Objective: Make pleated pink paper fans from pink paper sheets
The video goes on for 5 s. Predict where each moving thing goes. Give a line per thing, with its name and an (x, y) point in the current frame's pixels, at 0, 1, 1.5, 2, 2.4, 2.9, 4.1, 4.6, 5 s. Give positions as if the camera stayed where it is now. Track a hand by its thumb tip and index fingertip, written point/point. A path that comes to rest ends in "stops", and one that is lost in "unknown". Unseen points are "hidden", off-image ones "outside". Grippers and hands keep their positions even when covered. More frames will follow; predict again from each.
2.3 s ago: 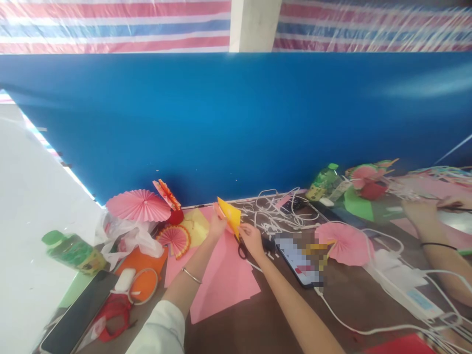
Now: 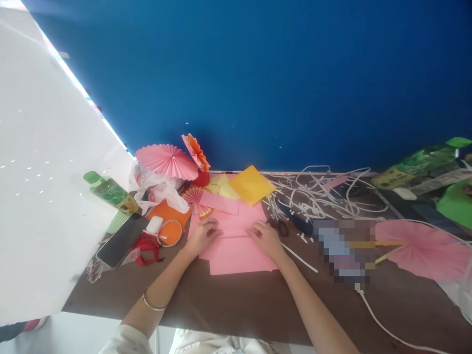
creased pink paper strip: (234, 228) (233, 228) (231, 229) (230, 229) (234, 229) (235, 230) (238, 237) (228, 238) (232, 235)
left hand: (220, 231)/(218, 234) (215, 230)/(215, 233) (214, 231)/(212, 232) (214, 229)/(212, 232) (219, 234)/(226, 233) (237, 257)/(228, 231) (236, 261)/(230, 233) (215, 251)/(217, 236) (220, 240)/(223, 241)
right hand: (248, 229)/(254, 236) (244, 225)/(255, 233) (245, 225)/(256, 235) (245, 225)/(256, 236) (245, 225)/(253, 234) (246, 224)/(249, 222) (249, 239)/(244, 230) (244, 242)/(236, 234) (246, 238)/(236, 234)

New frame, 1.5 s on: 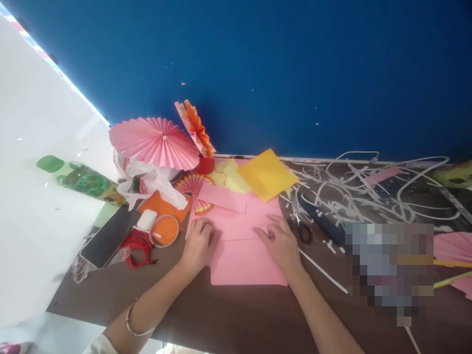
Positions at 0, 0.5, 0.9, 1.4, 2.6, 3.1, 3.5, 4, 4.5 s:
creased pink paper strip: (237, 231) (237, 231) (241, 231) (243, 232) (247, 243) (233, 242) (238, 238) (238, 231) (237, 227)
left hand: (217, 232)/(214, 233) (216, 230)/(214, 233) (222, 237)/(231, 236) (243, 266)/(234, 233) (242, 272)/(237, 236) (217, 258)/(220, 239) (223, 244)/(228, 243) (223, 239)/(226, 237) (215, 229)/(216, 228)
right hand: (257, 228)/(269, 240) (256, 227)/(269, 240) (255, 227)/(265, 238) (257, 226)/(261, 223) (261, 248)/(254, 233) (253, 248)/(243, 235) (256, 243)/(244, 236) (252, 241)/(246, 238) (251, 235)/(251, 238)

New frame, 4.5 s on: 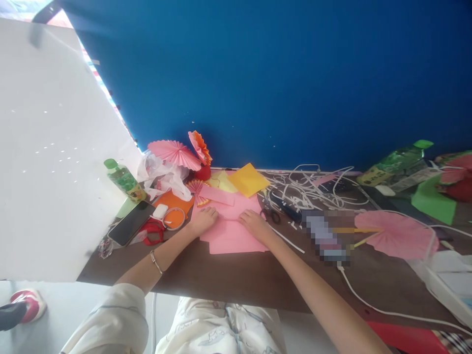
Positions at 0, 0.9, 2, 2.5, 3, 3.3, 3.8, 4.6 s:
creased pink paper strip: (229, 214) (227, 212) (226, 212) (231, 214) (229, 216) (231, 217) (235, 215) (235, 224)
left hand: (213, 217)/(214, 218) (216, 212)/(210, 217) (214, 211)/(212, 215) (218, 223)/(224, 216) (232, 233)/(230, 215) (232, 234)/(229, 215) (216, 218)/(223, 217) (227, 207)/(230, 206)
right hand: (239, 219)/(240, 222) (238, 214)/(241, 220) (239, 215)/(240, 221) (238, 215)/(240, 219) (230, 225)/(228, 216) (237, 229)/(236, 216) (249, 225)/(244, 219) (241, 225)/(239, 234)

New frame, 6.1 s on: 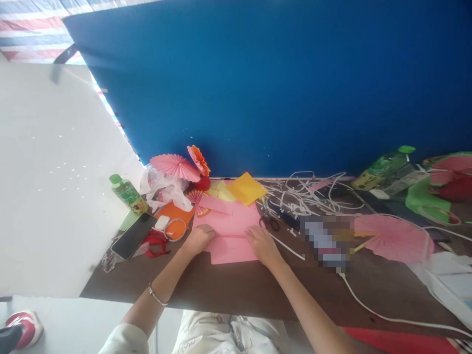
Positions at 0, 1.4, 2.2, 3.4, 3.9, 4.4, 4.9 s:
right hand: (248, 235)/(243, 234) (236, 236)/(235, 239) (231, 232)/(232, 228) (237, 237)/(237, 241) (247, 234)/(247, 238) (241, 228)/(242, 224) (238, 226)/(239, 222)

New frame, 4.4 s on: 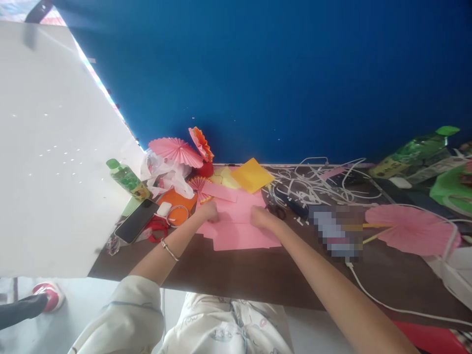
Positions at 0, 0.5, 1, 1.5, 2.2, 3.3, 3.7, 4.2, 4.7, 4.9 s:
creased pink paper strip: (235, 218) (235, 216) (233, 223) (226, 223) (226, 224) (225, 224) (225, 224) (229, 226) stops
left hand: (216, 223)/(215, 222) (218, 221)/(220, 216) (213, 225)/(216, 226) (216, 225)/(216, 225) (217, 223)/(218, 222) (217, 223)/(214, 224) (216, 222)/(214, 222) (226, 240)/(222, 223) (229, 244)/(226, 221) (231, 244)/(226, 222)
right hand: (245, 216)/(246, 212) (242, 214)/(244, 210) (252, 226)/(251, 229) (229, 226)/(229, 229) (227, 223)/(227, 227) (227, 222)/(228, 225) (227, 221)/(227, 223) (230, 223)/(231, 224) stops

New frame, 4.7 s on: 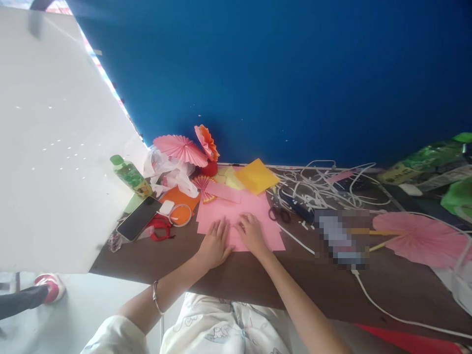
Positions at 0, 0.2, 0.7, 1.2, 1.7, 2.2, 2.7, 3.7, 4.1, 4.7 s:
creased pink paper strip: (233, 226) (233, 226) (234, 224) (235, 227) (235, 226) (237, 227) (239, 227) (242, 226) stops
left hand: (232, 245)/(229, 222) (234, 246)/(229, 223) (236, 246)/(230, 223) (238, 246)/(230, 223) (241, 247)/(235, 224) (241, 247)/(235, 224) (249, 248)/(239, 224) (250, 248)/(240, 224) (250, 248)/(241, 225) (252, 249)/(245, 225)
right hand: (235, 223)/(237, 226) (235, 223)/(237, 226) (235, 222)/(236, 225) (242, 225)/(242, 227) (241, 223)/(242, 227) (244, 224)/(246, 229) (247, 225)/(248, 229) (246, 223)/(251, 230) (249, 224)/(253, 229) (253, 224)/(256, 231)

